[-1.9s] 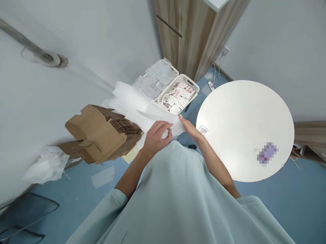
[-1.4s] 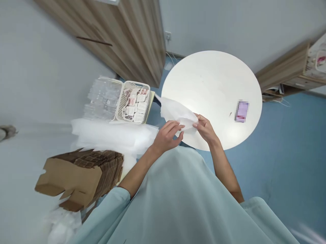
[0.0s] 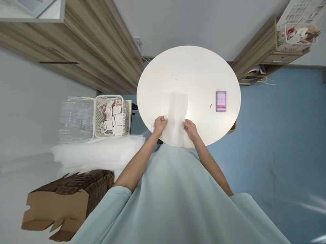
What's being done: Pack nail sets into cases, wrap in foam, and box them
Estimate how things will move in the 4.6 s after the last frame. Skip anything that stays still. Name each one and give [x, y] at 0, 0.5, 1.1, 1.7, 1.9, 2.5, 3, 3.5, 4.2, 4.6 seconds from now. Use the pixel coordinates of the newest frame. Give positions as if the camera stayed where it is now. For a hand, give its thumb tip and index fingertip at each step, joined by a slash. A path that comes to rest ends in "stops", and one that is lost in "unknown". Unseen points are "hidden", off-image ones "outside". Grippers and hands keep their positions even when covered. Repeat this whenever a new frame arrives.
white foam sheet: [175, 119] [176, 117] [178, 117] [179, 115] [180, 114] [179, 115] [174, 116] stops
small clear nail set case: [154, 127] [154, 127] [158, 128] [173, 130] [172, 130] [172, 130] [169, 130] hidden hidden hidden
left hand: [168, 120]/[167, 117] [161, 119]/[159, 114] [156, 134]/[158, 124] [169, 134]/[174, 127] [168, 134]/[173, 126] [169, 135]/[173, 126] [167, 128]/[169, 125] [166, 130]/[166, 130] [165, 131]/[165, 130] [167, 135]/[174, 129]
right hand: [183, 122]/[185, 121] [188, 118]/[192, 119] [190, 118]/[194, 118] [189, 130]/[192, 129] [187, 136]/[188, 138] [188, 137]/[188, 139] [170, 135]/[170, 136] [165, 137]/[167, 137] [174, 131]/[175, 132] [174, 130]/[176, 133]

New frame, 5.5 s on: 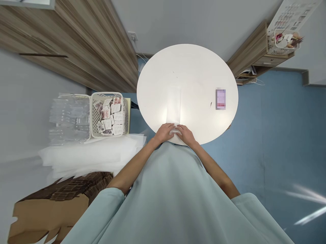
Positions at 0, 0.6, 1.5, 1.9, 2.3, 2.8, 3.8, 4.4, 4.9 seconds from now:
left hand: [173, 133]/[177, 127] [172, 124]/[170, 122] [165, 115]/[168, 123] [168, 119]/[169, 121] [168, 117]/[168, 114] [172, 125]/[173, 120] [171, 119]/[168, 117] [172, 127]/[174, 119] [173, 126]/[171, 122]
right hand: [177, 133]/[174, 129] [177, 120]/[176, 117] [177, 119]/[177, 116] [176, 120]/[174, 116] [176, 124]/[172, 118] [174, 130]/[174, 123] [179, 118]/[180, 115] [176, 129]/[173, 122] [177, 126]/[176, 121]

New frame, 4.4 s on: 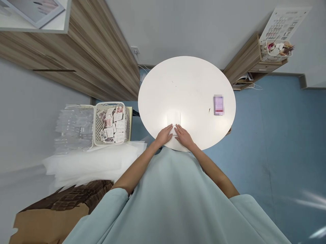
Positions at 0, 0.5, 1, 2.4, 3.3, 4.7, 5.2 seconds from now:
white foam sheet: [174, 125] [173, 125] [173, 123] [159, 132] stops
brown cardboard mailer box: [50, 226] [50, 226] [50, 226] [50, 226] [50, 226] [57, 225] outside
left hand: [172, 133]/[174, 126] [173, 133]/[171, 128] [171, 126]/[168, 129] [155, 136]/[153, 134] [143, 148]/[140, 142] [80, 227]/[88, 217] outside
right hand: [176, 135]/[173, 128] [177, 132]/[175, 128] [177, 123]/[178, 120] [162, 138]/[160, 132] [156, 144]/[158, 134] [96, 225]/[95, 217] outside/[67, 243]

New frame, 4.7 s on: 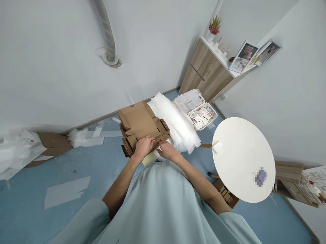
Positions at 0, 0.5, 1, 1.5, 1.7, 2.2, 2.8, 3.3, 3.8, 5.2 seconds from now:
brown cardboard mailer box: [142, 125] [147, 120] [235, 130] [244, 159] [240, 162] [236, 162] [234, 160] stops
left hand: [153, 140]/[155, 140] [150, 133]/[159, 125] [226, 148]/[242, 150] [235, 167]/[240, 171] [229, 169]/[234, 173] [221, 163]/[227, 161] [224, 160]/[224, 161] [227, 158]/[229, 153] [226, 160]/[226, 158] [228, 159]/[227, 159]
right hand: [157, 149]/[158, 145] [165, 144]/[163, 141] [259, 153]/[252, 155] [258, 179]/[252, 180] [249, 181]/[245, 181] [248, 173]/[250, 171] [238, 165]/[243, 161] [233, 173]/[242, 163] [232, 172]/[241, 163] [233, 170]/[241, 163]

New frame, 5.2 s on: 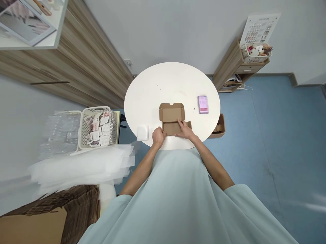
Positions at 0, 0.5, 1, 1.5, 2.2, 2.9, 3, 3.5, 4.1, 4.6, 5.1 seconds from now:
white foam sheet: [143, 133] [143, 133] [143, 133] [143, 133] [143, 133] [145, 133] [147, 132] [164, 133] [174, 129] stops
left hand: [163, 133]/[163, 132] [163, 132]/[164, 132] [163, 132]/[164, 132] [165, 133]/[165, 132] [166, 133]/[166, 134] [147, 135]/[140, 134] [147, 135]/[141, 133] [162, 136]/[162, 131] [171, 129]/[168, 128] [173, 134]/[174, 131] [166, 127]/[166, 125]
right hand: [175, 136]/[177, 120] [191, 130]/[191, 131] [183, 131]/[184, 131] [182, 129]/[182, 129] [185, 130]/[185, 131] [186, 133]/[188, 137] [186, 133]/[187, 137] [174, 135]/[175, 125] [178, 129]/[179, 129] [180, 132]/[178, 130] [181, 123]/[180, 122]

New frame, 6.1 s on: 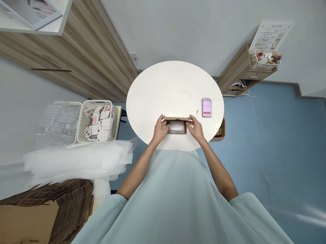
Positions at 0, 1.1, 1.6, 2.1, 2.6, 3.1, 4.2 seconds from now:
brown cardboard mailer box: [177, 124] [178, 130] [177, 131] [177, 130] [177, 132] [178, 142] [177, 141]
left hand: [168, 125]/[163, 113] [168, 140]/[170, 133] [168, 140]/[167, 133] [167, 139]/[166, 131] [168, 137]/[165, 132] [165, 138]/[168, 136] [169, 143]/[166, 139]
right hand: [188, 123]/[189, 115] [189, 140]/[186, 136] [188, 140]/[184, 135] [187, 139]/[187, 133] [188, 137]/[186, 134] [191, 136]/[189, 142] [189, 142]/[188, 141]

